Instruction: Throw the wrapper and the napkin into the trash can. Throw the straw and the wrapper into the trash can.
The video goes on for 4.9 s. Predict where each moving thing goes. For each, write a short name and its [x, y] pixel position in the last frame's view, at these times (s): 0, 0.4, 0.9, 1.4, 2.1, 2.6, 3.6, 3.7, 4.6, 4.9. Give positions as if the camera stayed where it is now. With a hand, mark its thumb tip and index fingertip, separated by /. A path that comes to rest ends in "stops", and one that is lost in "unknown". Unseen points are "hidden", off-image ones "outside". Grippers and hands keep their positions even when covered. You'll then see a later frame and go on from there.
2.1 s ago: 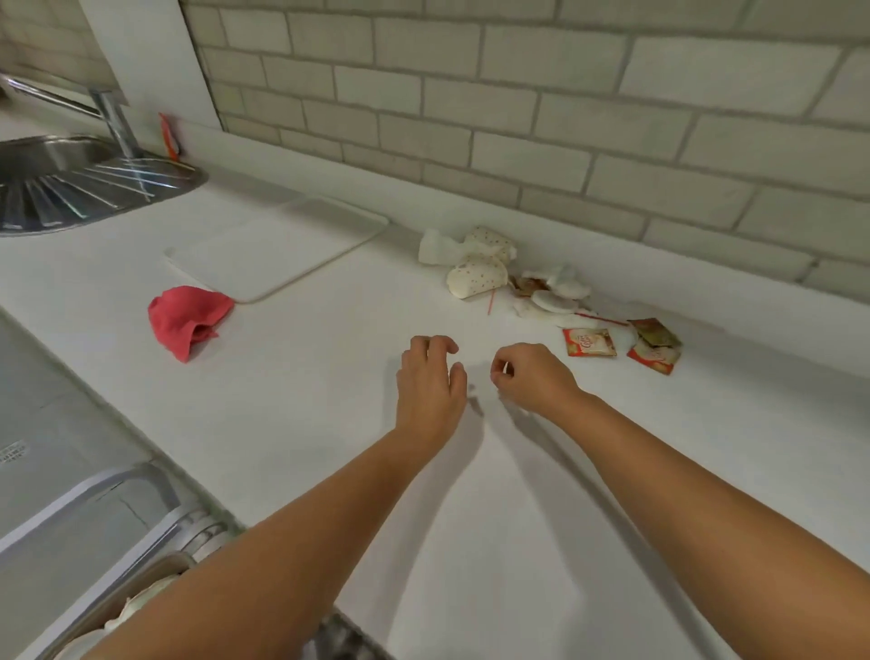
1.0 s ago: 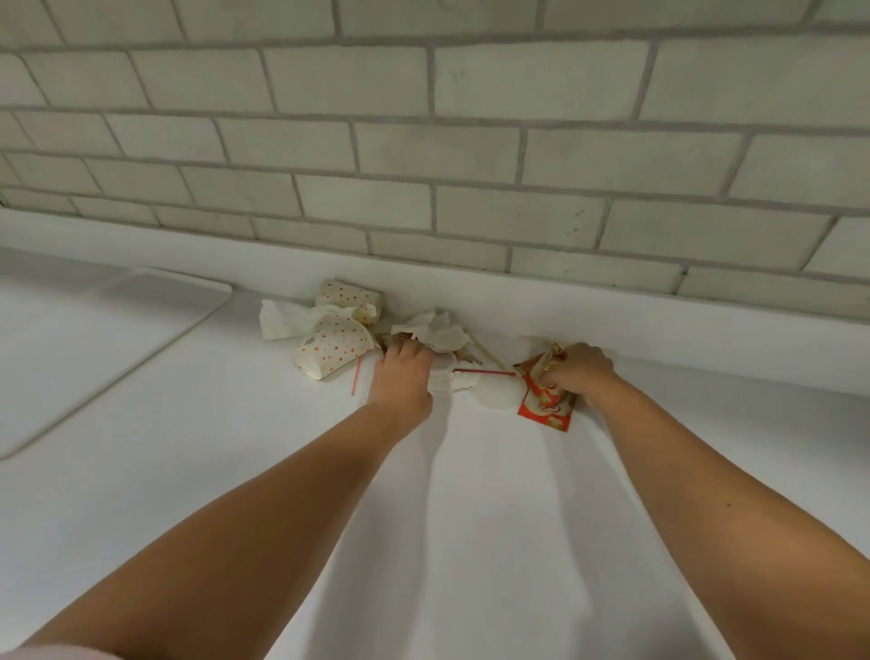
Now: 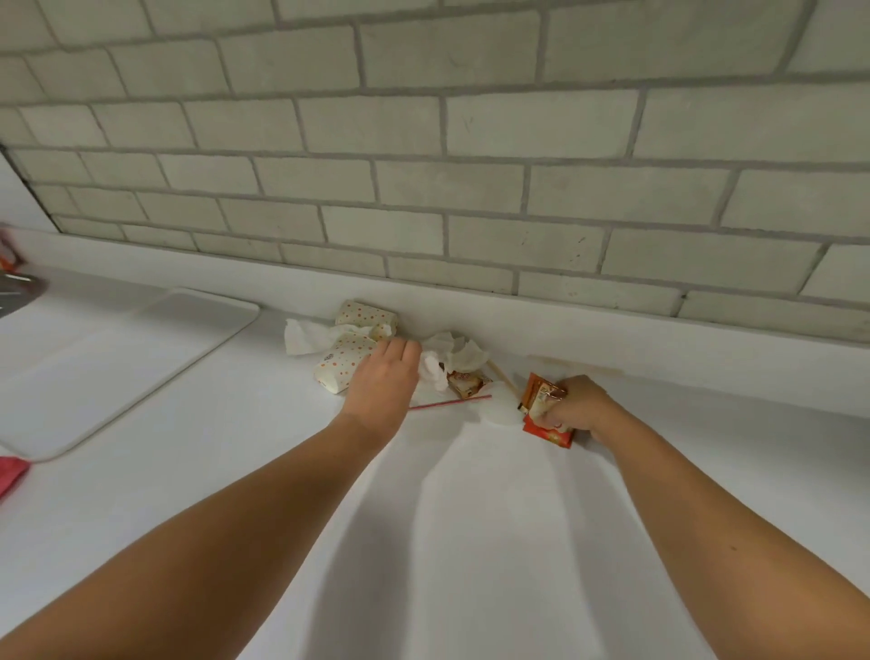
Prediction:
red and orange sachet wrappers: [546, 411] [545, 419] [223, 525] outside outside hidden hidden hidden hidden hidden
crumpled white napkin: [432, 365] [371, 353] [149, 436] outside outside outside hidden hidden hidden hidden
red and pink straws with plastic fork: [451, 401] [451, 401] [451, 401] [451, 401] [451, 401] [451, 401] [451, 401] [451, 401] [441, 410] [422, 401]
left hand: [371, 414]/[398, 383] [338, 354]/[343, 340] [90, 449]/[128, 400] outside outside outside outside outside [352, 414]/[360, 412] [373, 393]/[374, 384]
right hand: [532, 428]/[543, 409] [538, 418]/[546, 408] [285, 468]/[296, 463] outside outside outside outside outside [461, 415]/[445, 401] [447, 403]/[438, 391]

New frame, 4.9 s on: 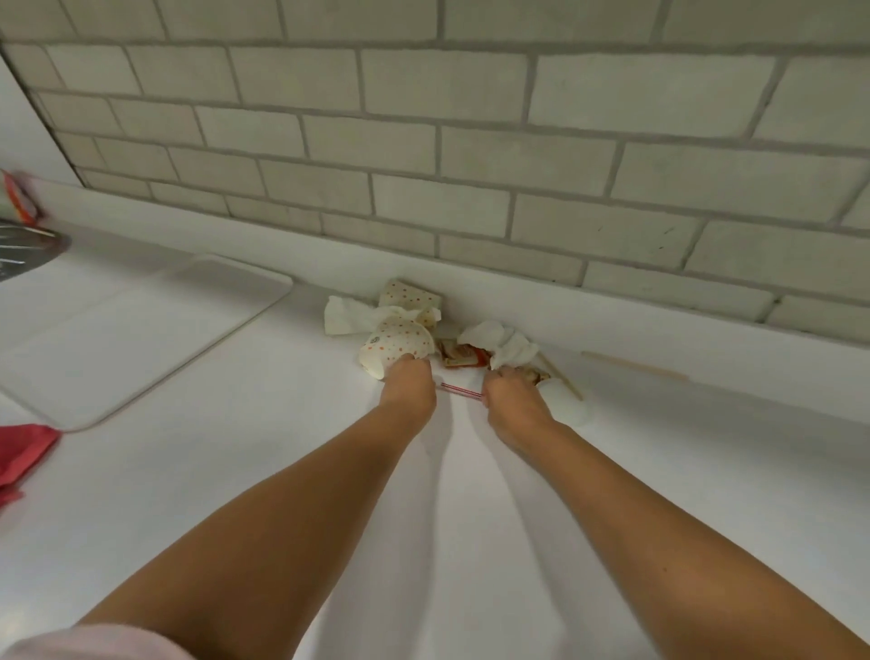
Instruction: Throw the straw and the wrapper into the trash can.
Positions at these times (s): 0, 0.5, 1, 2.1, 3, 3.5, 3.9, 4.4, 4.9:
red and pink straws with plastic fork: [466, 392] [461, 370] [489, 411] [468, 455] [466, 463] [464, 454] [404, 381] [340, 359] [252, 366]
gold and red wrapper with napkin: [462, 354] [462, 354] [462, 354] [462, 354] [462, 354] [462, 354] [454, 342] [456, 355] [433, 369]
left hand: [423, 381]/[422, 372] [422, 395]/[421, 394] [418, 430]/[426, 426] [431, 429]/[425, 431] [432, 438]/[428, 435] [423, 418]/[427, 422] [390, 398]/[397, 409] [355, 362]/[373, 384] [292, 367]/[310, 389]
right hand: [501, 398]/[489, 384] [486, 389]/[482, 388] [488, 408]/[488, 384] [460, 417]/[465, 434] [459, 420]/[460, 433] [463, 409]/[459, 423] [438, 354]/[440, 373] [466, 383]/[464, 386] [427, 357]/[431, 352]

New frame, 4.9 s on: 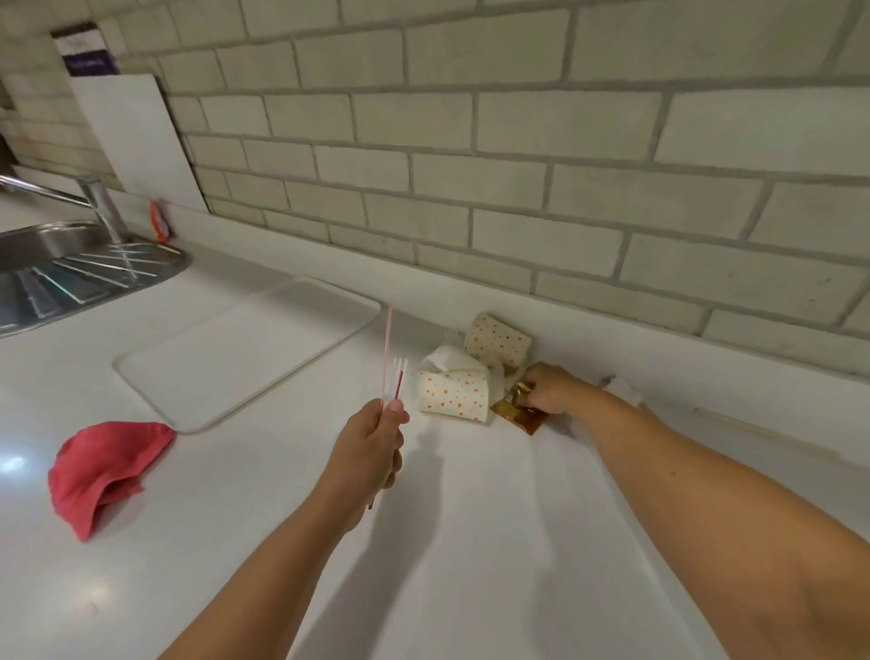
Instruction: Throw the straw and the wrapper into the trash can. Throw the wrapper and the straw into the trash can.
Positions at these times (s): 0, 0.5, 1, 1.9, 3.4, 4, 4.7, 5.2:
red and pink straws with plastic fork: [390, 406] [319, 492] [141, 611] outside outside outside hidden hidden
gold and red wrapper with napkin: [519, 410] [540, 506] [500, 568] outside outside stops
left hand: [394, 398]/[409, 423] [328, 470]/[344, 495] [156, 585]/[172, 611] outside outside outside outside outside
right hand: [516, 397]/[519, 392] [538, 485]/[532, 473] [485, 565]/[450, 466] outside outside outside outside outside

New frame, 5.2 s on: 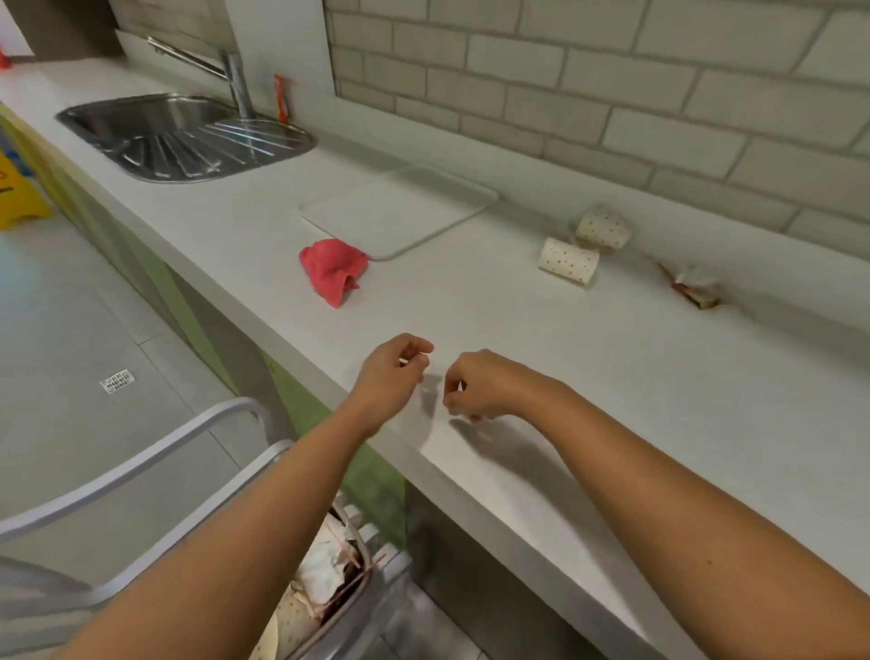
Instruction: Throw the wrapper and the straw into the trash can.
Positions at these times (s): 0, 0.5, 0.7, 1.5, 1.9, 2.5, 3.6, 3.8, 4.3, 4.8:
red and cream wrapper with wooden stirrers: [696, 294] [696, 294] [696, 294] [696, 294] [696, 294] [696, 294] [681, 282] [677, 279] [545, 263] [324, 474]
red straw with white tissue: [682, 279] [682, 279] [682, 279] [699, 291] [686, 301] [676, 294] [652, 326] [656, 338] [478, 313] [241, 444]
left hand: [421, 354]/[434, 347] [588, 315]/[594, 312] [637, 312]/[641, 308] [718, 264]/[706, 252] [701, 263]/[701, 257] [676, 275]/[685, 275] [652, 325]/[641, 318] [639, 336]/[628, 334] [479, 322]/[468, 334] [245, 444]/[253, 460]
right hand: [449, 397]/[449, 406] [639, 353]/[635, 352] [700, 338]/[696, 341] [739, 293]/[736, 279] [820, 304]/[815, 303] [801, 303]/[798, 300] [687, 284]/[696, 281] [683, 280]/[690, 283] [542, 257]/[565, 270] [324, 465]/[339, 462]

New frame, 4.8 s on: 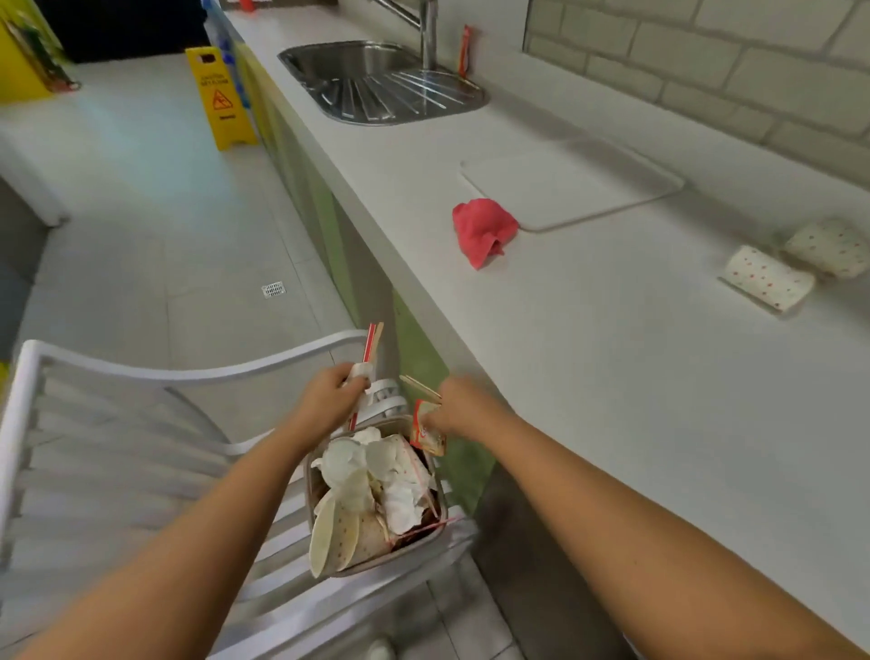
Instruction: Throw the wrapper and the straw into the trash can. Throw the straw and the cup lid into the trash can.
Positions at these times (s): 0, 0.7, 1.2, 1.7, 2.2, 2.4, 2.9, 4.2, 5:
red and cream wrapper with wooden stirrers: [427, 425] [399, 500] stops
red straw with white tissue: [363, 373] [293, 416] [300, 463] [308, 472] [309, 474] hidden hidden hidden hidden
left hand: [366, 374]/[370, 391] [301, 419]/[306, 433] [310, 466]/[310, 458] [315, 470]/[308, 464] [300, 421]/[304, 447] [310, 410]/[325, 424] [349, 395]/[377, 416] [620, 288]/[623, 292] [844, 256]/[843, 264]
right hand: [427, 417]/[443, 419] [373, 436]/[380, 445] [394, 428]/[399, 449] [402, 444]/[407, 456] [405, 480]/[415, 471] [393, 460]/[410, 421] [352, 455]/[354, 439] [644, 357]/[650, 359] outside

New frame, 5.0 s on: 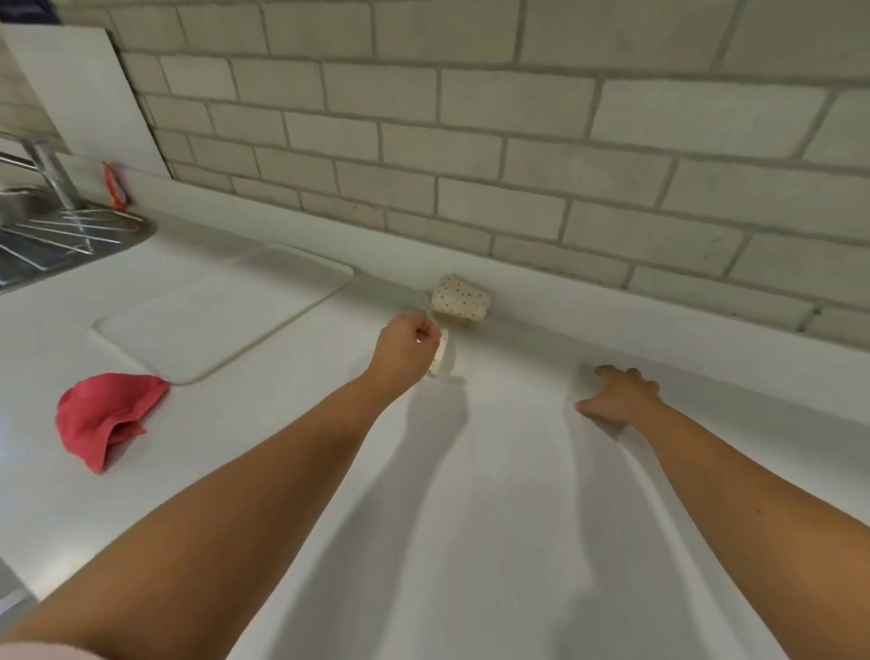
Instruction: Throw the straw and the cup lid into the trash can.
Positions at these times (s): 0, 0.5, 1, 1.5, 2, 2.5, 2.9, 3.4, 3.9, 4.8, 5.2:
thin wooden stirrer with clear utensil: [451, 318] [451, 318] [430, 316] [373, 326] [286, 367] outside outside outside outside outside outside
translucent round cup lid: [593, 382] [535, 363] [530, 360] [530, 359] [487, 391] [66, 513] outside outside outside outside outside
left hand: [428, 331]/[435, 334] [405, 302]/[418, 295] [424, 311]/[428, 305] [343, 346]/[349, 343] [281, 397]/[294, 399] outside outside outside outside outside outside
right hand: [574, 405]/[600, 369] [522, 369]/[544, 346] [519, 362]/[539, 338] [516, 362]/[552, 333] [495, 382]/[503, 363] [93, 499]/[92, 465] outside outside outside outside outside

